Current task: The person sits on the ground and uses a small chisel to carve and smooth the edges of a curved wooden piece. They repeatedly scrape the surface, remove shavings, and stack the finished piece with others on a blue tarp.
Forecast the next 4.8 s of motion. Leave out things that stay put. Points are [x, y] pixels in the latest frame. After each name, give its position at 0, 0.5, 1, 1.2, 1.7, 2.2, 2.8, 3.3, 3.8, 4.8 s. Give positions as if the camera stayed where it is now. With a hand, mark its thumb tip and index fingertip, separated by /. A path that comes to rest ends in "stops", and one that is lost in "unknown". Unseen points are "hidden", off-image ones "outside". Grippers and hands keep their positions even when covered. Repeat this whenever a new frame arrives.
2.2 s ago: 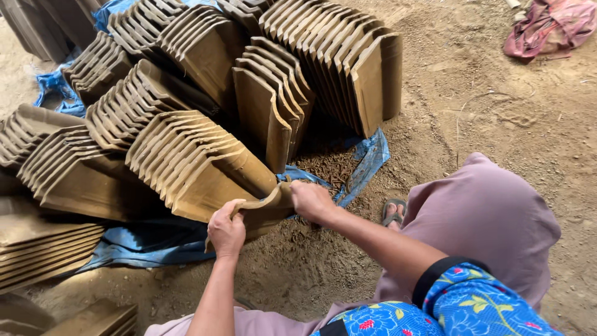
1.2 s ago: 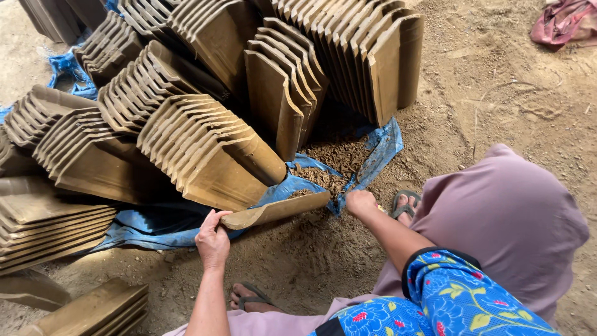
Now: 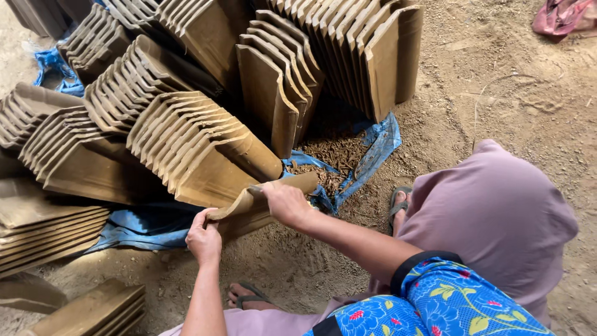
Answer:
curved brown roof tile: [257, 204] [272, 202] [270, 231] [276, 234] [292, 187] [300, 185] [298, 186] [300, 184] [306, 182] [288, 196]
small metal carving blade: [257, 190] [301, 214] [335, 233] [344, 236] [348, 162] [289, 179] [329, 154] [316, 158] [259, 206] [342, 155]
left hand: [214, 217]/[213, 209] [220, 219]/[222, 200] [214, 216]/[223, 221] [231, 226]/[231, 224] [274, 217]/[274, 197] [278, 215]/[284, 198] [274, 218]/[278, 198] [273, 217]/[277, 200] [275, 205]/[275, 200] [239, 198]/[247, 201]
right hand: [272, 195]/[267, 194] [338, 195]/[346, 202] [334, 228]/[329, 236] [333, 226]/[336, 232] [344, 164]/[346, 169] [302, 181]/[303, 186] [341, 157]/[339, 159] [313, 164]/[319, 177] [267, 208]/[268, 216] [344, 151]/[345, 171]

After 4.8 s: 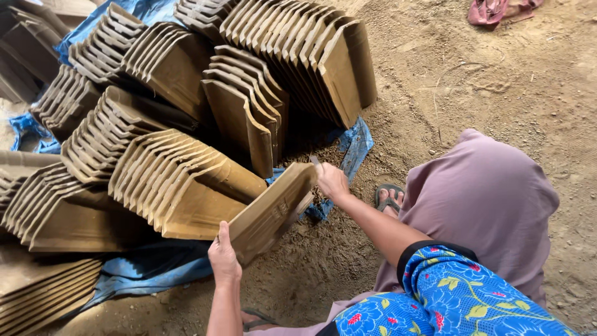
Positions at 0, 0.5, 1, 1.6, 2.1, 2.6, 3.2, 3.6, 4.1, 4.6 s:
curved brown roof tile: [271, 213] [277, 206] [292, 194] [269, 217] [264, 221] [267, 221] [264, 221] [263, 222] [264, 220] [270, 208]
small metal carving blade: [316, 164] [266, 199] [283, 200] [316, 166] [311, 176] [314, 184] [316, 177] [275, 167] [257, 205] [270, 204]
left hand: [222, 223]/[232, 224] [231, 223]/[249, 218] [239, 224]/[249, 228] [218, 230]/[226, 236] [211, 234]/[219, 247] [213, 234]/[221, 246] [213, 236]/[220, 245] [223, 256]/[229, 261] [233, 225]/[248, 214] [254, 218]/[248, 208]
right hand: [317, 161]/[321, 179] [268, 202]/[270, 223] [249, 222]/[259, 217] [322, 169]/[328, 170] [317, 185]/[318, 186] [323, 193]/[311, 186] [308, 189]/[317, 180] [273, 181]/[288, 179] [256, 205]/[265, 202] [283, 210]/[288, 209]

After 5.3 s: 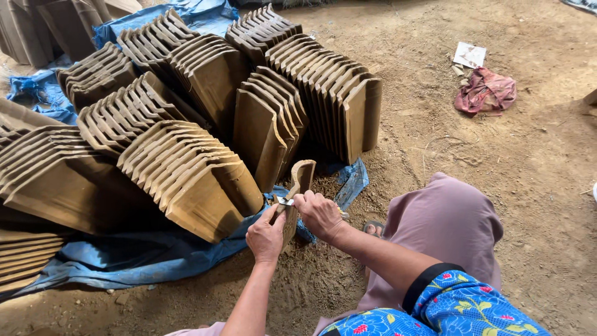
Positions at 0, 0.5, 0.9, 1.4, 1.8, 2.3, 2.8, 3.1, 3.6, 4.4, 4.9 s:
curved brown roof tile: [293, 198] [297, 197] [305, 192] [301, 196] [290, 208] [297, 203] [291, 210] [290, 211] [285, 214] [282, 219] [285, 214]
small metal carving blade: [286, 202] [302, 176] [315, 166] [321, 158] [299, 180] [296, 207] [311, 181] [303, 176] [288, 190] [293, 189] [307, 182]
left hand: [284, 213]/[275, 205] [290, 215]/[283, 207] [300, 217]/[295, 207] [292, 212]/[287, 208] [271, 214]/[275, 207] [283, 216]/[286, 211] [271, 218]/[277, 212] [269, 219]/[275, 214] [263, 218]/[270, 212] [272, 227]/[269, 220] [272, 223]/[267, 218]
right hand: [301, 202]/[303, 202] [316, 181]/[314, 183] [318, 170]/[324, 174] [320, 166]/[324, 172] [300, 181]/[308, 196] [297, 212]/[307, 229] [312, 186]/[317, 202] [302, 180]/[308, 193] [288, 190]/[303, 209] [289, 194]/[294, 196] [303, 183]/[298, 175]

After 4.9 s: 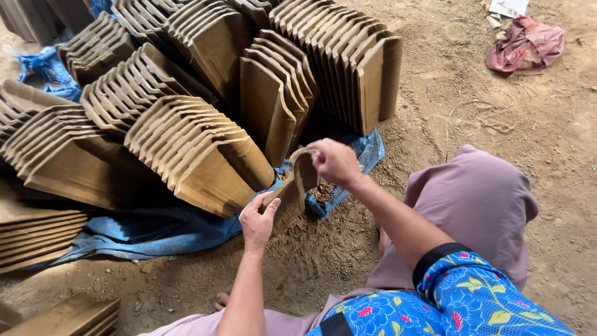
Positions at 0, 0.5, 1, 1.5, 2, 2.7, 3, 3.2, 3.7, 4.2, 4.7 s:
curved brown roof tile: [292, 189] [291, 184] [292, 177] [285, 182] [279, 187] [278, 192] [280, 193] [282, 194] [281, 195] [283, 188] [280, 185]
small metal carving blade: [315, 156] [349, 175] [350, 174] [326, 136] [291, 155] [291, 162] [293, 164] [295, 165] [297, 165] [277, 168] [324, 169]
small clay scrap: hidden hidden [342, 179] [311, 138] [275, 173] hidden hidden hidden hidden hidden hidden
left hand: [279, 200]/[274, 194] [283, 197]/[277, 191] [283, 192]/[277, 187] [275, 188]/[267, 176] [277, 188]/[269, 178] [272, 176]/[273, 182] [275, 177]/[275, 183] [280, 178]/[278, 181] [288, 182]/[281, 181] [281, 187]/[273, 176] [279, 186]/[272, 175]
right hand: [310, 157]/[305, 149] [349, 178]/[350, 179] [340, 180]/[343, 179] [312, 146]/[314, 144] [276, 173]/[277, 166] [277, 174]/[283, 173] [278, 177]/[284, 177] [281, 177]/[286, 178] [281, 176]/[287, 175] [283, 177]/[277, 158] [292, 176]/[272, 166]

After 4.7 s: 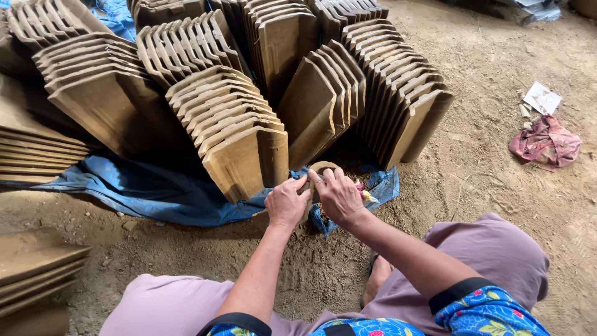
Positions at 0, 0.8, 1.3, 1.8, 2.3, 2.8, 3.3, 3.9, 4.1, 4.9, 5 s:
small metal carving blade: [359, 189] [312, 181] [309, 175] [310, 174] [315, 167] [317, 178] [310, 174] [328, 172] [314, 177] [309, 183] [309, 183]
left hand: [310, 190]/[306, 177] [312, 191]/[305, 178] [308, 190]/[303, 177] [310, 191]/[304, 178] [314, 188]/[304, 175] [308, 180]/[305, 180] [304, 173]/[302, 180] [307, 194]/[302, 181] [306, 192]/[303, 185] [314, 183]/[306, 181] [314, 184]/[305, 181]
right hand: [326, 185]/[310, 169] [324, 196]/[308, 176] [322, 182]/[308, 172] [322, 184]/[308, 173] [324, 180]/[315, 167] [322, 193]/[318, 180] [317, 189]/[312, 177] [328, 184]/[330, 162] [321, 191]/[317, 174] [322, 194]/[310, 179] [323, 195]/[311, 180]

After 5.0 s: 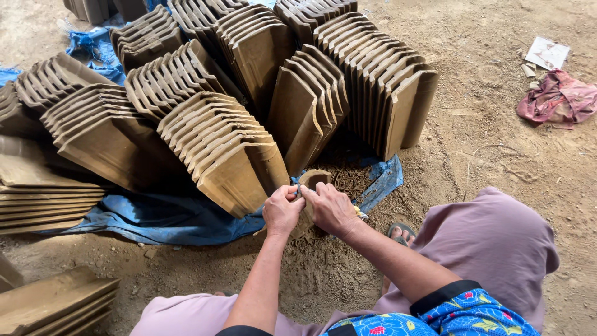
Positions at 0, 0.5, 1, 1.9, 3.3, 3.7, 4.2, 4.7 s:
right hand: [314, 200]/[301, 187] [316, 206]/[309, 201] [317, 199]/[309, 190] [311, 202]/[304, 202] [318, 196]/[309, 194] [313, 198]/[307, 185] [309, 203]/[302, 200] [312, 198]/[305, 189]

